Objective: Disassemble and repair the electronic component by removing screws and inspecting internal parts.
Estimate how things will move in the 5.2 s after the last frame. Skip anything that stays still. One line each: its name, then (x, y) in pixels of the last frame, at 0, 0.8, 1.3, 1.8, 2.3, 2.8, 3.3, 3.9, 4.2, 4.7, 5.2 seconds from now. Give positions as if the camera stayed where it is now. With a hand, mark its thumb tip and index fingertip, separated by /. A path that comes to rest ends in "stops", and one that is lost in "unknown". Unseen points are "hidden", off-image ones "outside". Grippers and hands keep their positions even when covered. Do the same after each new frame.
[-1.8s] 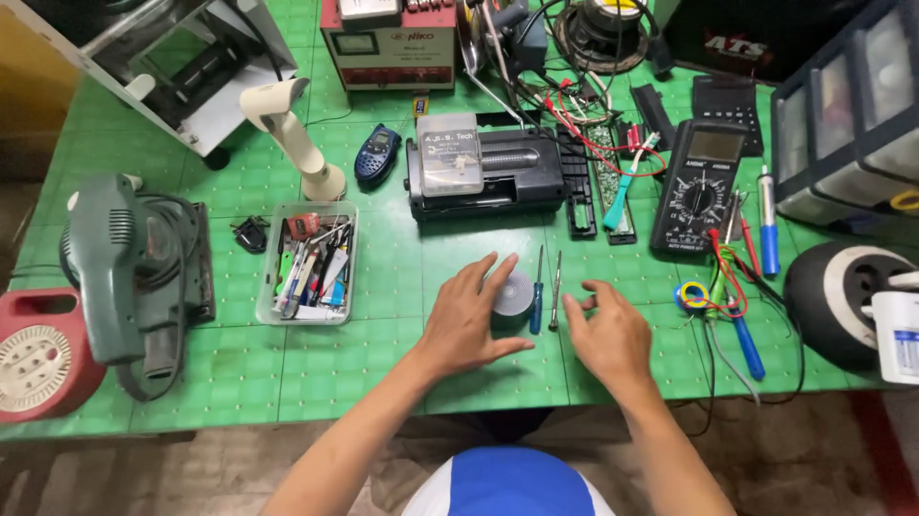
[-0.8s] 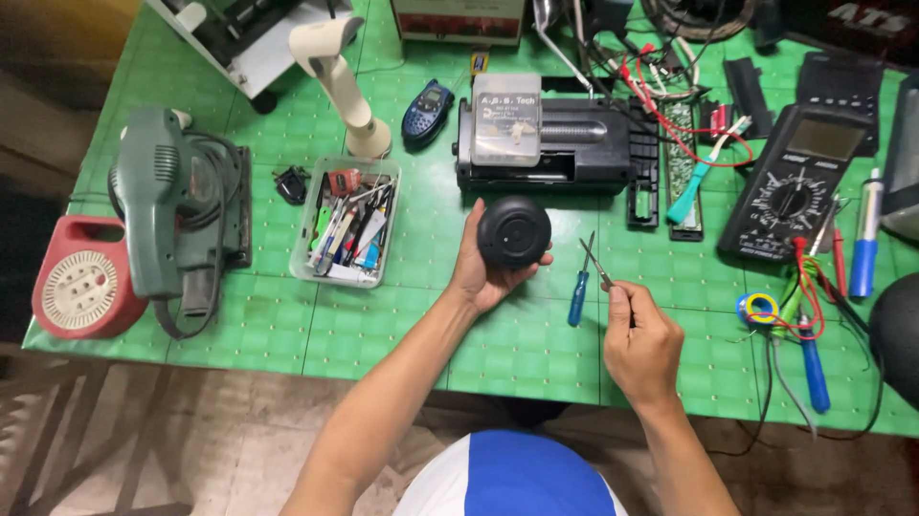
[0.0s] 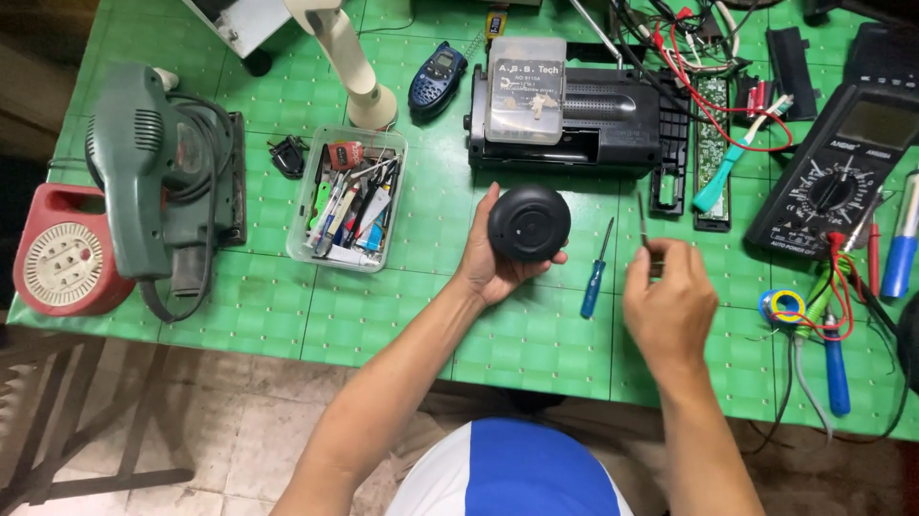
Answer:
round black mini speaker: (528, 225) (546, 229) (574, 202) (570, 204) (574, 205) (579, 203) (574, 224) (577, 228) (577, 215) stops
thin silver precision screwdriver: (645, 234) (660, 254) hidden hidden hidden hidden hidden hidden hidden hidden hidden
round black speaker base cover: (533, 229) (548, 237) (582, 208) (577, 211) (579, 215) (579, 224) hidden hidden hidden (583, 228) (584, 228)
left hand: (493, 182)/(552, 216) (513, 186)/(566, 199) (586, 258)/(575, 143) (584, 253)/(574, 154) (584, 253)/(575, 157) (582, 253)/(578, 148) (571, 216)/(570, 174) (569, 212)/(574, 178) (565, 229)/(568, 151) (582, 254)/(559, 170) (581, 260)/(558, 174)
right hand: (644, 252)/(654, 248) (564, 237)/(571, 185) (595, 208)/(597, 169) (589, 212)/(592, 170) (592, 214)/(596, 170) (593, 226)/(608, 167) (565, 246)/(607, 228) (564, 264)/(617, 228) (578, 235)/(627, 185) (594, 234)/(604, 189) (593, 231)/(602, 190)

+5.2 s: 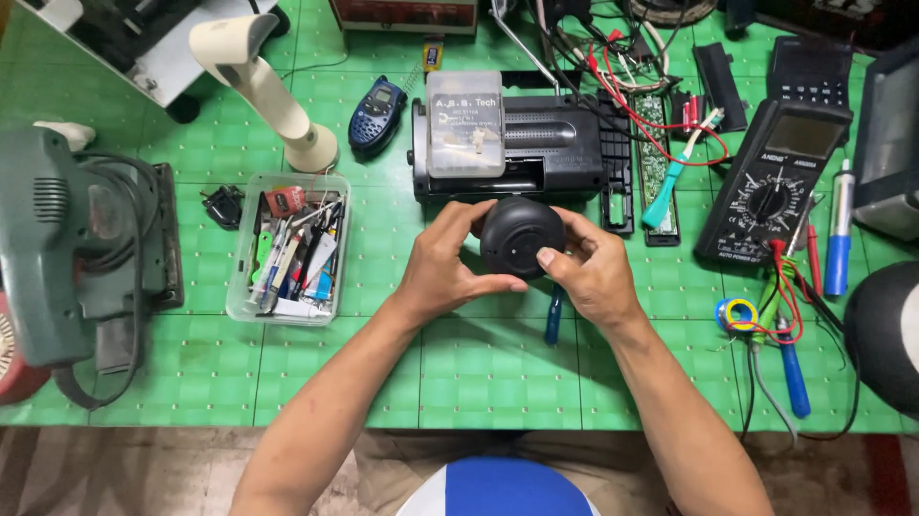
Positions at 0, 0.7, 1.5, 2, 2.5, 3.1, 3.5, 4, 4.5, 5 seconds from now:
round black mini speaker: (523, 238) (520, 238) (503, 244) (506, 243) (507, 244) (506, 245) (493, 237) (490, 246) stops
round black speaker base cover: (528, 251) (526, 248) (503, 249) (510, 244) (514, 248) (516, 250) (505, 243) (503, 253) (504, 257) (503, 260)
left hand: (526, 284)/(495, 201) (523, 285)/(493, 205) (523, 302)/(498, 195) (528, 292)/(498, 201) (529, 291)/(498, 200) (511, 301)/(480, 192) (464, 219)/(486, 187) (472, 220)/(495, 202) (483, 224)/(496, 204) (487, 228)/(499, 207)
right hand: (538, 252)/(544, 210) (537, 250)/(539, 211) (531, 246)/(530, 219) (547, 218)/(525, 243) (547, 232)/(532, 210) (549, 247)/(540, 203) (516, 272)/(537, 220) (502, 274)/(514, 230) (505, 275)/(510, 236) (510, 262)/(511, 238)

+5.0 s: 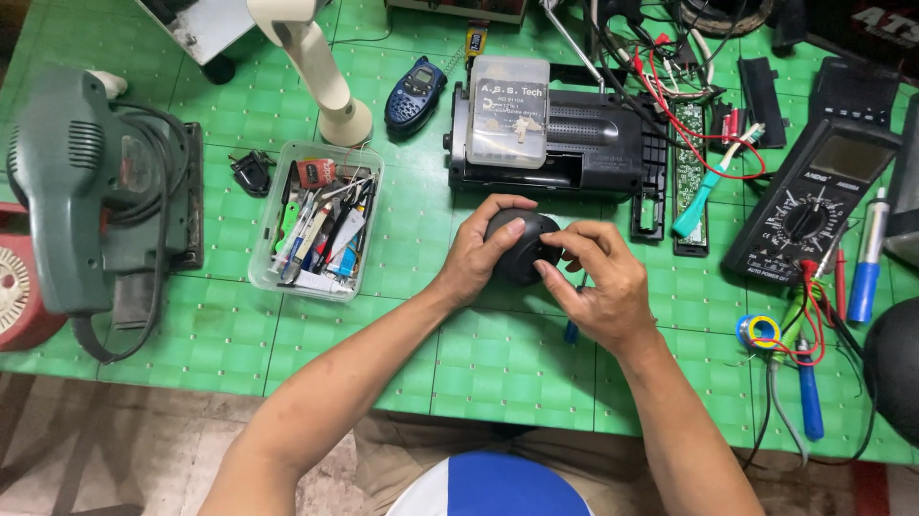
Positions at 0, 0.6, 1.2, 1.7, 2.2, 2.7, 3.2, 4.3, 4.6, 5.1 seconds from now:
left hand: (523, 222)/(534, 202) (521, 222)/(534, 203) (520, 224)/(534, 207) (515, 222)/(541, 211) (521, 226)/(537, 209) (518, 221)/(537, 209) (519, 218)/(537, 212) (536, 237)/(544, 220) stops
right hand: (541, 259)/(547, 235) (541, 255)/(546, 238) (542, 253)/(545, 241) (544, 252)/(543, 241) (545, 256)/(546, 245) (546, 252)/(544, 244) (544, 253)/(541, 248) (546, 257)/(547, 255) stops

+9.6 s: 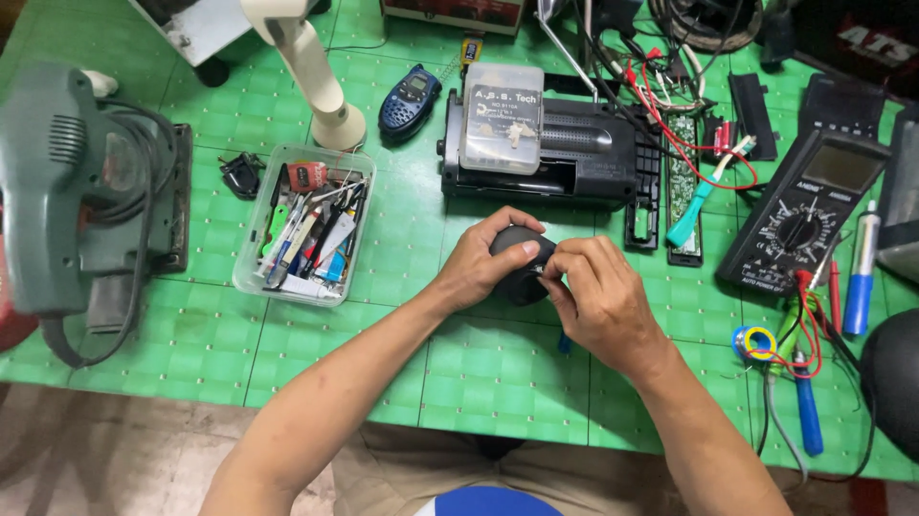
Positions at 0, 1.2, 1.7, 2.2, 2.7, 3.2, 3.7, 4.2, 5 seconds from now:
round black mini speaker: (520, 265) (519, 269) (520, 269) (520, 269) (520, 269) (520, 271) (520, 269) (523, 261) (519, 240)
round black speaker base cover: (534, 281) (533, 285) (534, 285) (534, 285) (534, 285) (533, 285) (533, 285) (542, 274) (543, 254)
left hand: (538, 247)/(542, 224) (540, 251)/(542, 228) (540, 251)/(541, 230) (538, 247)/(542, 228) (539, 248)/(543, 229) (540, 248)/(543, 229) (537, 245)/(542, 228) (527, 234)/(539, 219) (517, 242)/(527, 189)
right hand: (549, 270)/(552, 272) (545, 273)/(547, 275) (545, 276)/(547, 278) (537, 277)/(539, 270) (540, 275)/(542, 276) (535, 283)/(538, 274) (546, 279)/(537, 281) (550, 276)/(540, 281) (540, 263)/(559, 255)

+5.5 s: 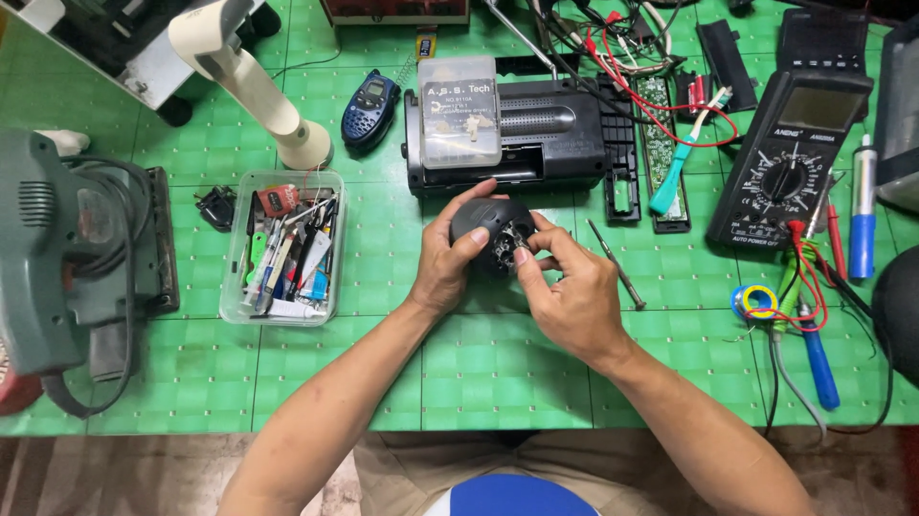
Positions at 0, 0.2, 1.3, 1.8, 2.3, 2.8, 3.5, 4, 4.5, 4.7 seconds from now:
round black speaker base cover: (517, 244) (520, 244) (521, 248) (526, 251) (528, 252) (536, 253) (537, 249) (539, 242) (610, 252) (676, 256)
left hand: (485, 233)/(492, 183) (485, 233)/(490, 183) (482, 234)/(491, 187) (486, 237)/(492, 187) (487, 235)/(492, 187) (477, 230)/(484, 184) (465, 224)/(479, 183) (458, 221)/(476, 190) (452, 221)/(488, 195) (452, 217)/(491, 204)
right hand: (524, 252)/(525, 253) (526, 251)/(528, 254) (530, 253)/(535, 257) (536, 255)/(540, 261) (545, 254)/(546, 259) (552, 251)/(554, 257) (559, 248)/(559, 254) (566, 244)/(563, 251) (642, 252)/(636, 237) (701, 247)/(709, 231)

